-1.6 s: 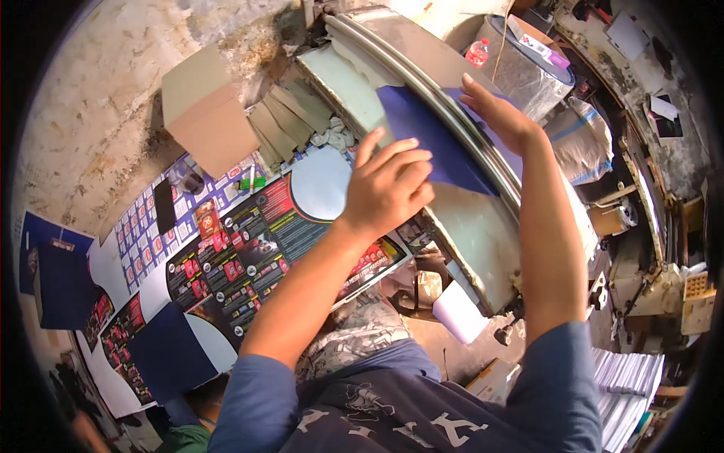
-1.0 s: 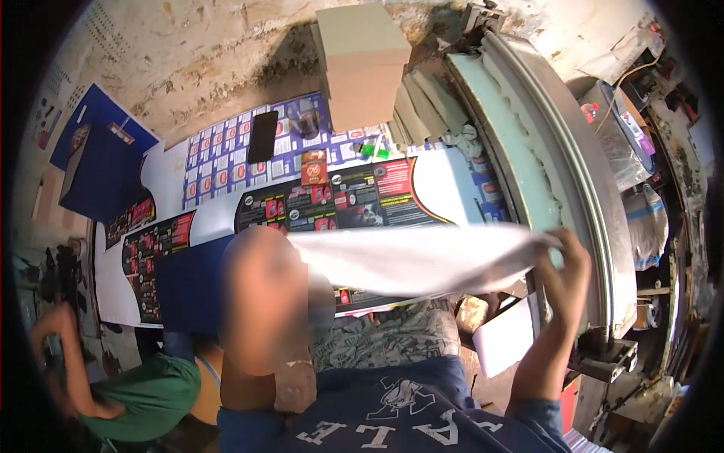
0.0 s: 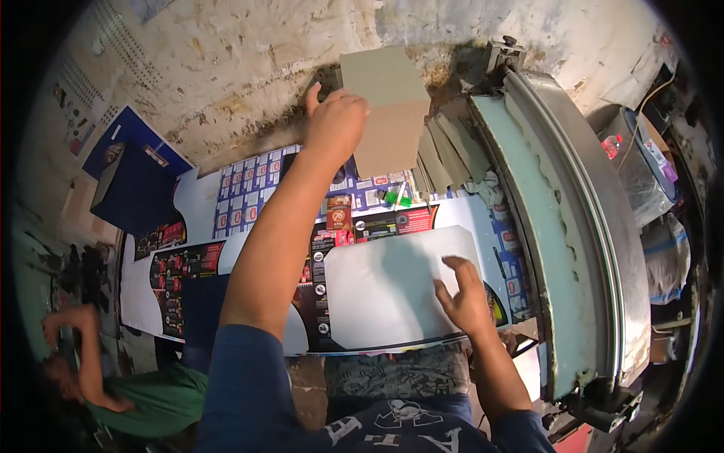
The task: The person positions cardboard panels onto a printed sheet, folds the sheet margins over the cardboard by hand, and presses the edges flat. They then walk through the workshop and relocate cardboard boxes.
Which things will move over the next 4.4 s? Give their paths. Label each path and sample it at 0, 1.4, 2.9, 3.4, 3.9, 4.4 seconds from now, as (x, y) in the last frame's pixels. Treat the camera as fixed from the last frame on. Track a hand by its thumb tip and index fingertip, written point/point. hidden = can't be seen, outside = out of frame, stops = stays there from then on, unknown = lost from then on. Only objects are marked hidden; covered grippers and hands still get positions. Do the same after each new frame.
grey cardboard panel: (382, 77) (361, 294) stops
left hand: (361, 112)/(362, 102) (341, 333)/(338, 293) stops
right hand: (439, 282)/(447, 260) (404, 303)/(408, 286) (407, 298)/(411, 282) (405, 293)/(409, 283) stops

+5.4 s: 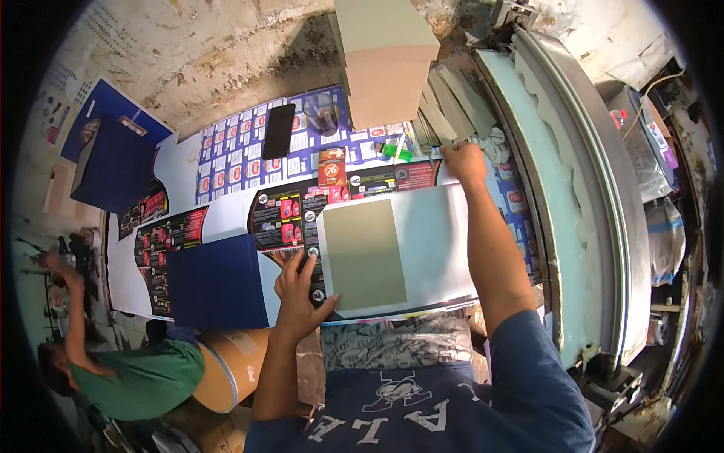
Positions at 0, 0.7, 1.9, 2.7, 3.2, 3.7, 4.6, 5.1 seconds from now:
narrow cardboard spine strip: hidden (434, 120) (410, 239) (407, 245) stops
left hand: (335, 299)/(313, 258) (365, 275)/(359, 247) (412, 276)/(400, 239) (414, 290)/(398, 242) (414, 289)/(398, 244) (412, 287)/(398, 244) (408, 289)/(397, 245) (363, 67)/(350, 29)
right hand: (440, 147)/(452, 151) (436, 147)/(448, 139) (413, 208)/(409, 180) (407, 213)/(405, 191) (404, 209)/(402, 196) (404, 209)/(403, 195) (414, 270)/(407, 236) (426, 264)/(438, 262)

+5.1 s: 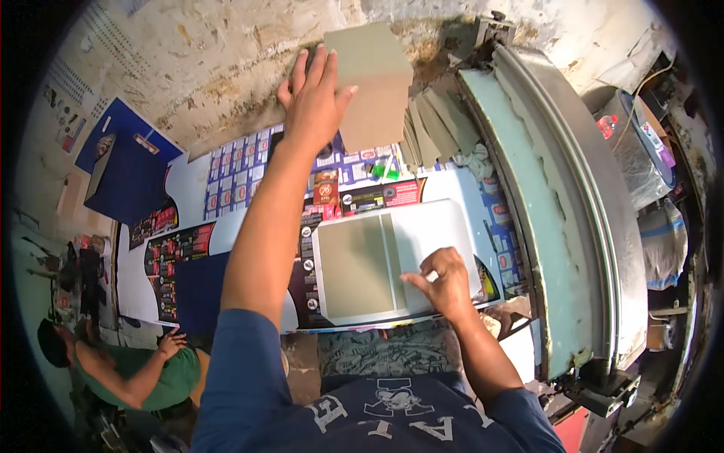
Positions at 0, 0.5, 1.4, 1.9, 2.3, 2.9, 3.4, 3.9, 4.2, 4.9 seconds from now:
grey cardboard panel: (366, 51) (375, 56) (436, 251) stops
left hand: (352, 96)/(340, 63) (342, 79)/(341, 77) (407, 297)/(398, 247) (405, 298)/(398, 249) (404, 297)/(399, 249) (404, 297)/(398, 249) (403, 297)/(398, 249) (404, 295)/(398, 249) (404, 294)/(398, 248) (405, 290)/(395, 243)
right hand: (413, 275)/(424, 273) (438, 270)/(451, 259) (469, 252)/(473, 233) (468, 254)/(471, 239) (467, 251)/(468, 241) (467, 250)/(467, 243) (465, 253)/(466, 245) (416, 261)/(418, 237) stops

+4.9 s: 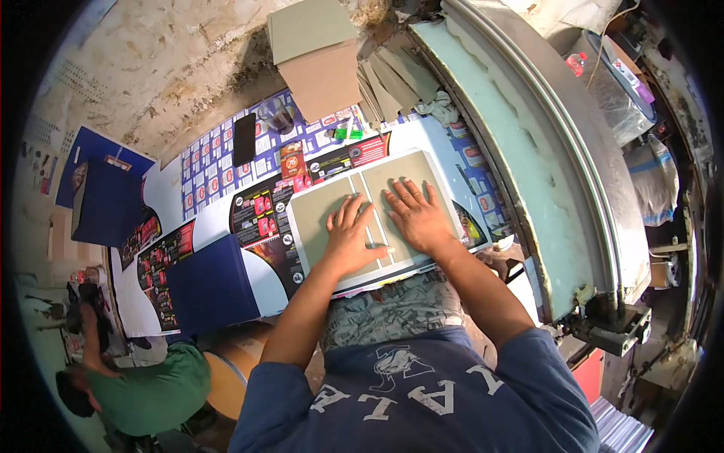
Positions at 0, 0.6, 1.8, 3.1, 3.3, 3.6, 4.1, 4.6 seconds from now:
blue cover sheet with white back: (376, 217) (379, 228) (374, 215) (371, 233) stops
grey cardboard panel: (329, 230) (335, 239) (327, 225) (330, 247) (332, 244) (335, 246) (332, 247) (325, 249)
narrow cardboard spine strip: (370, 220) (373, 226) (371, 216) (369, 239) stops
grey cardboard panel: (408, 204) (413, 212) (412, 204) (407, 229) stops
left hand: (388, 248)/(369, 202) (379, 282)/(365, 259) (367, 272)/(345, 237) (358, 209)/(337, 187) (367, 215)/(348, 185) (368, 216)/(349, 181) (367, 212)/(351, 184) (363, 215)/(355, 192)
right hand: (393, 215)/(388, 190) (416, 265)/(411, 251) (366, 248)/(364, 220) (376, 203)/(371, 170) (377, 204)/(369, 178) (378, 204)/(369, 178) (381, 201)/(377, 176) (398, 203)/(409, 172)

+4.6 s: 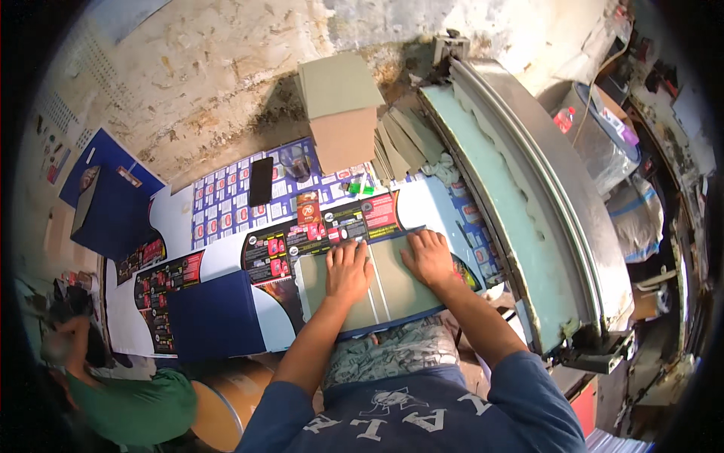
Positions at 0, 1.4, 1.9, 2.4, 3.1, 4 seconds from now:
blue cover sheet with white back: (378, 281) (348, 311) (356, 313) (352, 312) (361, 317) (352, 317)
grey cardboard panel: (336, 292) (338, 351) (343, 349) (341, 350) (354, 353) (341, 353)
narrow cardboard spine strip: (374, 288) (348, 313) (355, 314) (352, 315) (364, 320) (350, 317)
grey cardboard panel: (408, 276) (363, 275) (369, 278) (365, 279) (368, 280) (359, 280)
left hand: (371, 263)/(365, 241) (323, 282)/(316, 277) (335, 250)/(334, 238) (333, 248)/(330, 239) (373, 276)/(369, 250) (340, 264)/(341, 240)
right hand: (404, 253)/(415, 226) (374, 307)/(384, 277) (406, 284)/(420, 266) (406, 284)/(420, 264) (399, 275)/(410, 257) (372, 284)/(385, 253)

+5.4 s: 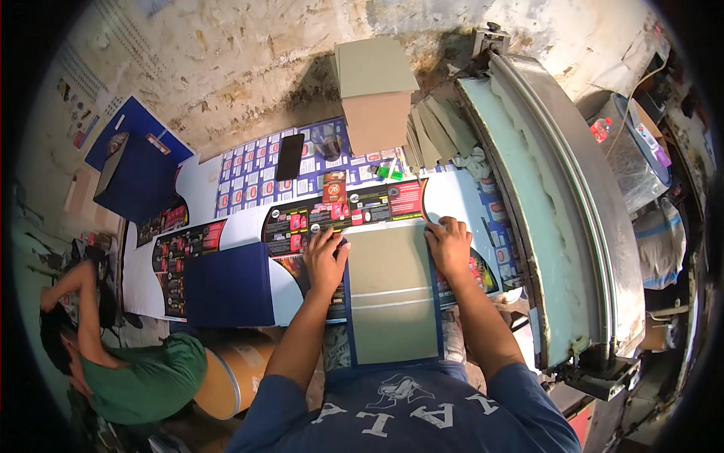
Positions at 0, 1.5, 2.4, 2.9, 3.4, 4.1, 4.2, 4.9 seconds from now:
blue cover sheet with white back: (393, 294) (392, 302) (374, 284) (361, 280) (238, 281) (234, 288) (234, 288) hidden
grey cardboard panel: (389, 259) (384, 270) (354, 255) (318, 280) (214, 282) (209, 286) (209, 286) hidden
narrow cardboard spine strip: (393, 298) (393, 305) (375, 284) (363, 277) (237, 280) (236, 289) (236, 289) hidden
grey cardboard panel: (395, 333) (397, 338) (392, 316) (406, 295) (261, 284) (259, 293) (259, 293) hidden
left hand: (348, 247)/(341, 238) (360, 265)/(353, 247) (318, 262)/(317, 247) (296, 273)/(297, 266) (212, 311)/(208, 305) (237, 375)/(223, 373) (283, 402)/(271, 405) (177, 375)/(173, 379)
right hand: (428, 234)/(431, 226) (408, 256)/(419, 224) (414, 347)/(395, 320) (454, 305)/(427, 301) (300, 278)/(289, 279) (284, 280)/(275, 267) (260, 280)/(250, 269) (101, 373)/(95, 365)

